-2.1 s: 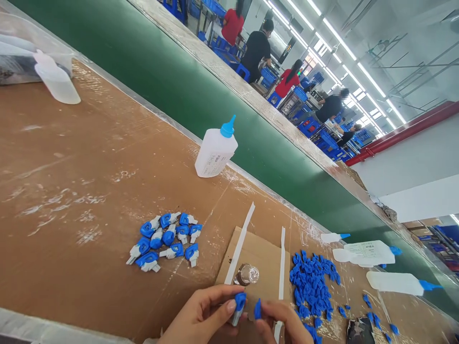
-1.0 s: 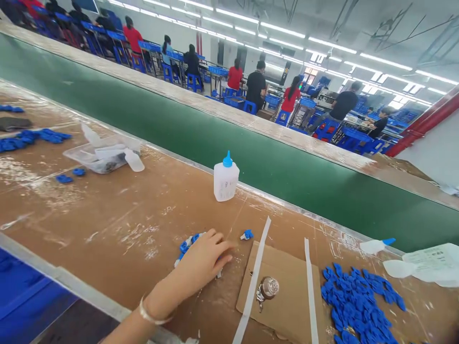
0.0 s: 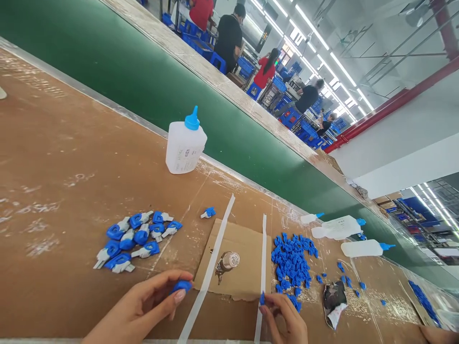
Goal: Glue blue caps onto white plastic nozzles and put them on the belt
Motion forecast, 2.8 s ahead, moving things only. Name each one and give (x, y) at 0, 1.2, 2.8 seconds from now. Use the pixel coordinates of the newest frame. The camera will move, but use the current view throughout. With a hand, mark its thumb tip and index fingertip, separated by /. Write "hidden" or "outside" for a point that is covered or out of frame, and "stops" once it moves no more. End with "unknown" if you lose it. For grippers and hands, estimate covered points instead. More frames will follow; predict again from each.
blue and white plastic nozzle: (182, 286) (224, 302) (203, 209)
left hand: (183, 291)/(190, 282) (224, 300)/(231, 294) (176, 227)/(179, 230)

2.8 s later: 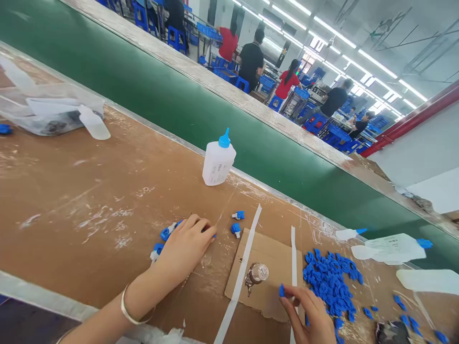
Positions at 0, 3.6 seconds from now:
left hand: (209, 235)/(212, 238) (218, 295)/(224, 292)
right hand: (283, 301)/(280, 292) (284, 312)/(285, 307)

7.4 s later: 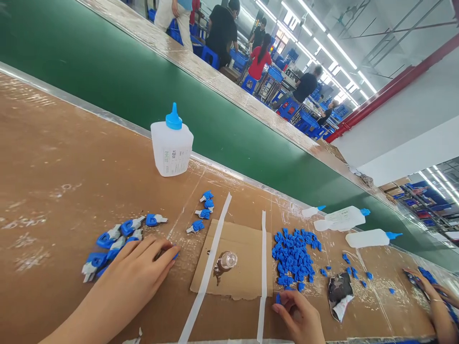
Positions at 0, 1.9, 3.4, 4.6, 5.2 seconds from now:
blue and white plastic nozzle: (174, 255) (187, 257) (190, 219) stops
blue and white plastic nozzle: hidden hidden (148, 241) (225, 289) (194, 234)
left hand: (170, 256)/(177, 255) (194, 264)/(194, 256) (150, 240)/(146, 242) (225, 290)/(234, 281) (203, 234)/(202, 228)
right hand: (273, 300)/(276, 302) (293, 306)/(292, 296) unknown

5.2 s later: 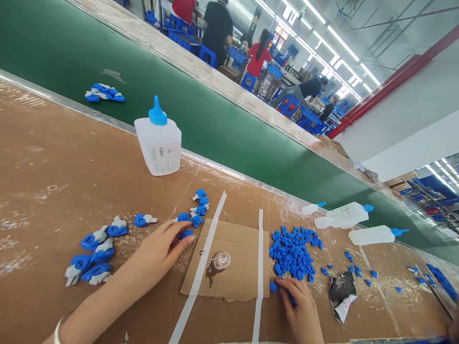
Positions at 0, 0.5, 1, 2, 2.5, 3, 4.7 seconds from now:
blue and white plastic nozzle: (185, 234) (175, 233) stops
blue and white plastic nozzle: hidden hidden (158, 228) (176, 280) (195, 284) (208, 294) (198, 229)
small blue cap: (273, 286) (274, 285) (274, 284) (228, 259) (230, 277) hidden hidden
left hand: (194, 235)/(194, 229) (139, 247)/(152, 236) (144, 233)/(166, 236) (168, 278)/(194, 272) (190, 282)/(207, 274) (211, 296)/(217, 288) (139, 225)/(160, 221)

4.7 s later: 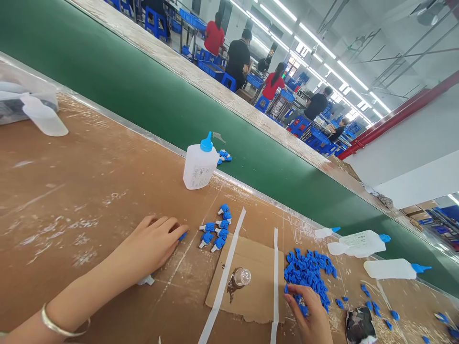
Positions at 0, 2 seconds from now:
blue and white plastic nozzle: (182, 236) (203, 221)
left hand: (175, 235)/(189, 233) (207, 215)/(210, 216)
right hand: (285, 295)/(282, 290) (261, 276)/(251, 264)

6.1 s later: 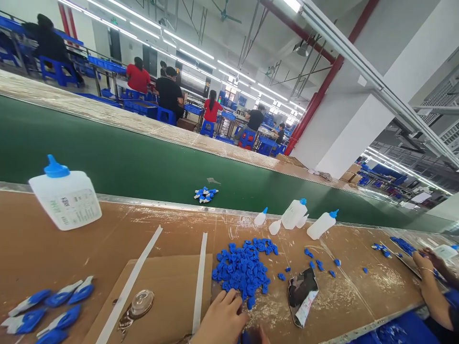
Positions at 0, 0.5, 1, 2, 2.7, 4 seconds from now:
left hand: (241, 324)/(243, 325) (239, 314)/(242, 325) (214, 304)/(223, 300) (216, 304)/(226, 300) (221, 287)/(224, 290) (220, 283)/(226, 282)

